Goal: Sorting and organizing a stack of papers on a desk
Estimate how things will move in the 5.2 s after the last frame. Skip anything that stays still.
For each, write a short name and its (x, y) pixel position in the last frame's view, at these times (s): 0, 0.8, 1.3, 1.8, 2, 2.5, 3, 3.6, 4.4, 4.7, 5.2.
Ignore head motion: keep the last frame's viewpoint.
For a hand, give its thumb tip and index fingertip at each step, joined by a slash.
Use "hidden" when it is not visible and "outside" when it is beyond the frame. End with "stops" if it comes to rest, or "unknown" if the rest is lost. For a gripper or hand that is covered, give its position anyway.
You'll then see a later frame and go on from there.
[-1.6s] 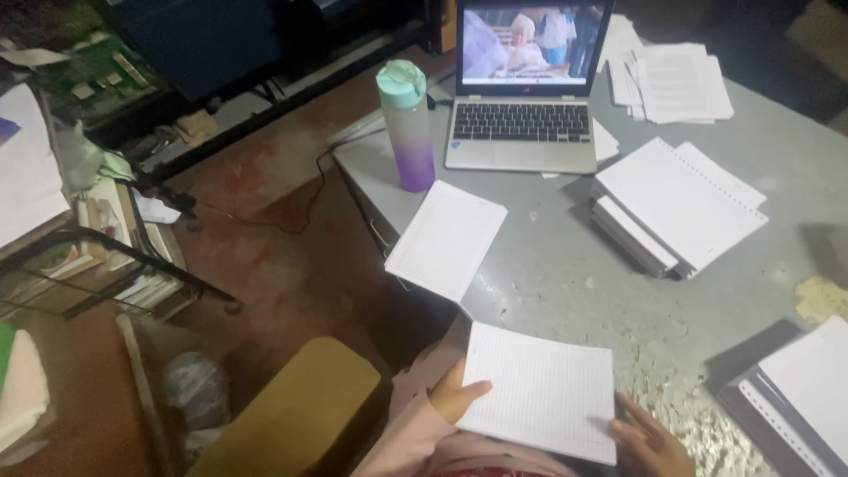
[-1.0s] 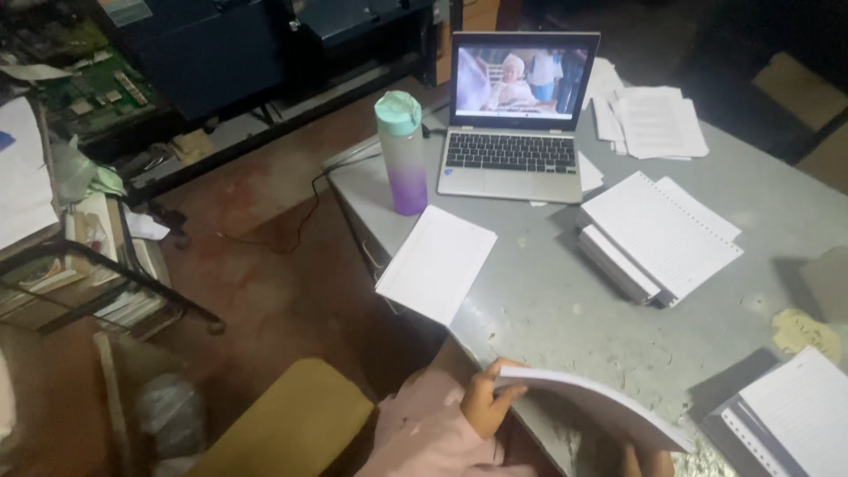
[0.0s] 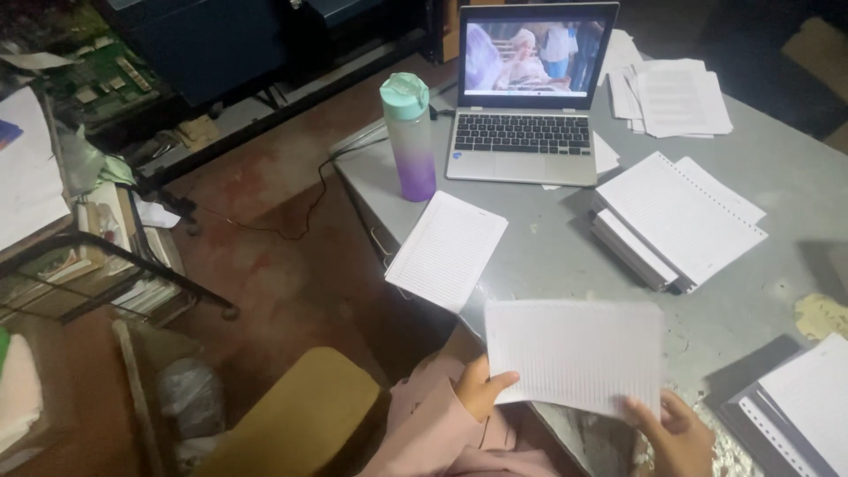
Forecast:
stack of lined paper sheets: (575, 355) (562, 402) (563, 381) (555, 388) (551, 378) (556, 376) (545, 379) (554, 363) (569, 343) (563, 344) (560, 344)
left hand: (516, 377)/(514, 362) (517, 399)/(526, 393) (507, 377)/(512, 359) (499, 383)/(501, 352) (507, 376)/(496, 342) (514, 376)/(504, 355) (511, 378)/(500, 363) (519, 363)/(498, 349) (558, 304)/(563, 298) (566, 311)/(576, 310) (556, 304)/(568, 309)
right hand: (625, 405)/(638, 385) (589, 446)/(586, 420) (587, 403)/(592, 388) (585, 410)/(582, 392) (578, 394)/(589, 385) (577, 394)/(594, 404) (569, 396)/(587, 406) (571, 379)/(601, 397) (590, 348)/(595, 345) (615, 339)/(614, 323) (598, 349)/(592, 346)

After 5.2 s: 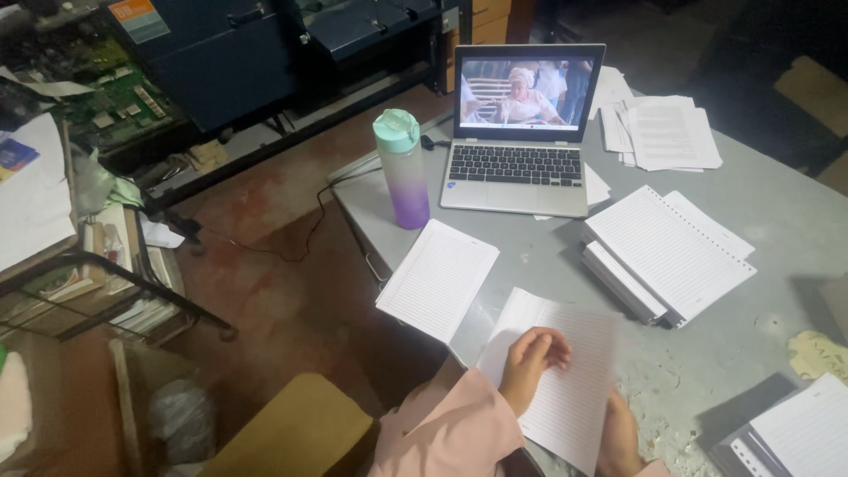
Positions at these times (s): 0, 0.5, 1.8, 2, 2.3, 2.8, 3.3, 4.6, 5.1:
stack of lined paper sheets: (554, 378) (552, 360) (557, 356) stops
left hand: (549, 337)/(562, 342) (549, 337)/(560, 326) (551, 337)/(551, 299) (563, 337)/(573, 314) (572, 341)/(575, 313) (556, 334)/(569, 313) (561, 337)/(557, 300) (574, 344)/(575, 314) (560, 340)/(554, 300)
right hand: (594, 384)/(588, 381) (570, 354)/(575, 323) (579, 351)/(578, 318) (573, 351)/(581, 322) (577, 349)/(580, 317) stops

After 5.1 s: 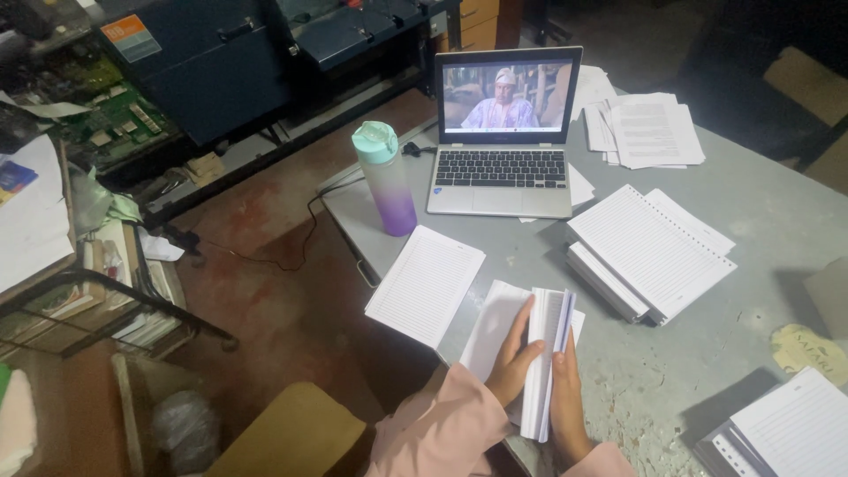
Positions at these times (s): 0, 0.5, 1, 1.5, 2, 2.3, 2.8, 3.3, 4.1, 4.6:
left hand: (540, 341)/(535, 301) (550, 341)/(554, 315) (542, 337)/(552, 316) (541, 338)/(536, 301) (551, 340)/(552, 313) (550, 340)/(549, 312) (548, 340)/(547, 312) (551, 342)/(551, 313) (551, 341)/(552, 312) (538, 340)/(536, 303)
right hand: (559, 352)/(565, 320) (554, 351)/(565, 321) (552, 350)/(565, 320) (557, 350)/(566, 320) (553, 351)/(565, 321) (554, 350)/(563, 319) (556, 351)/(564, 321) (553, 350)/(565, 322) (554, 351)/(566, 323) (581, 348)/(614, 319)

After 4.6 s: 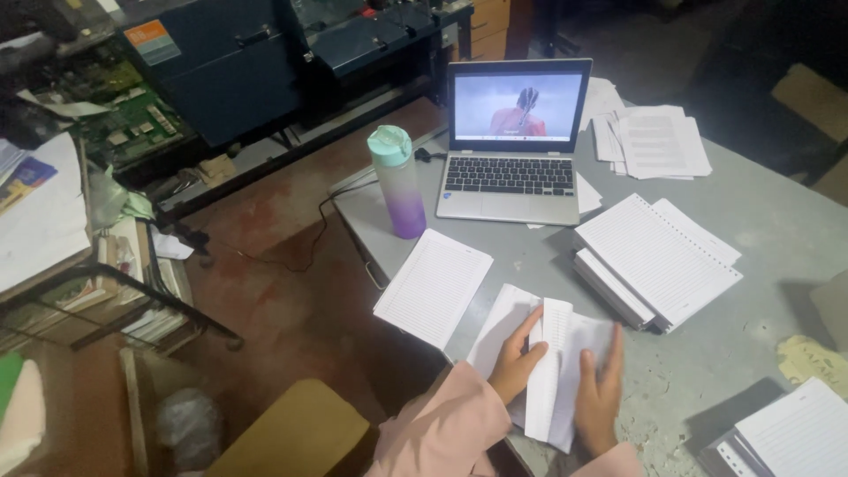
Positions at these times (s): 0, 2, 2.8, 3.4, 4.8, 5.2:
stack of lined paper sheets: (551, 368) (535, 358) stops
stack of lined paper sheets: (433, 288) (433, 288) (438, 287) (435, 288) (441, 289) (449, 262)
left hand: (544, 344)/(542, 308) (583, 468)/(603, 464) (424, 311)/(424, 314) (413, 313)/(405, 309) (400, 297)/(400, 284) (417, 270)/(406, 254)
right hand: (587, 352)/(619, 325) outside/(719, 463) (606, 395)/(588, 396) (592, 398)/(575, 399) (482, 278)/(487, 262) (492, 269)/(502, 257)

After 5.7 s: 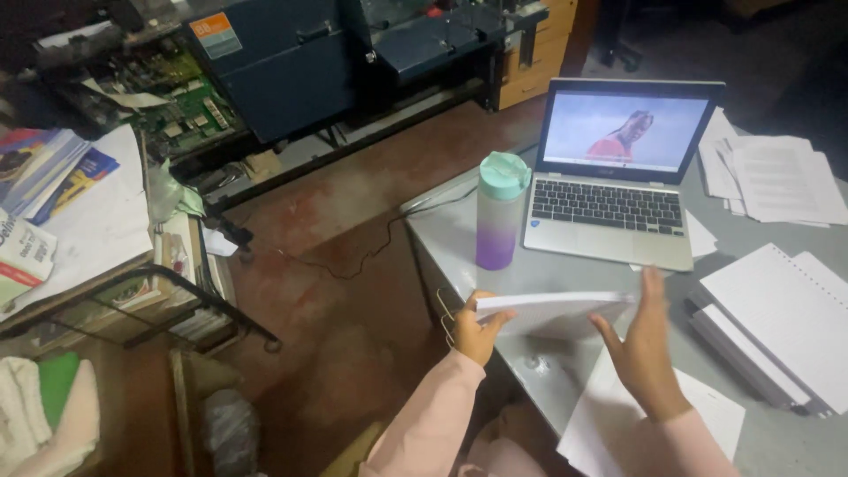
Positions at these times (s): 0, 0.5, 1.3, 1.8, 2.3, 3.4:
stack of lined paper sheets: (554, 315) (553, 318) (555, 308) (553, 300) (649, 433) (836, 329)
left hand: (512, 313)/(497, 307) (514, 313)/(499, 302) (510, 310)/(492, 297) (510, 305)/(486, 287) (570, 412)/(570, 386) (740, 329)/(729, 321)
right hand: (593, 319)/(631, 276) (584, 320)/(651, 273) (586, 326)/(603, 318) (586, 326)/(604, 316) (691, 444)/(682, 424) (659, 419)/(664, 434)

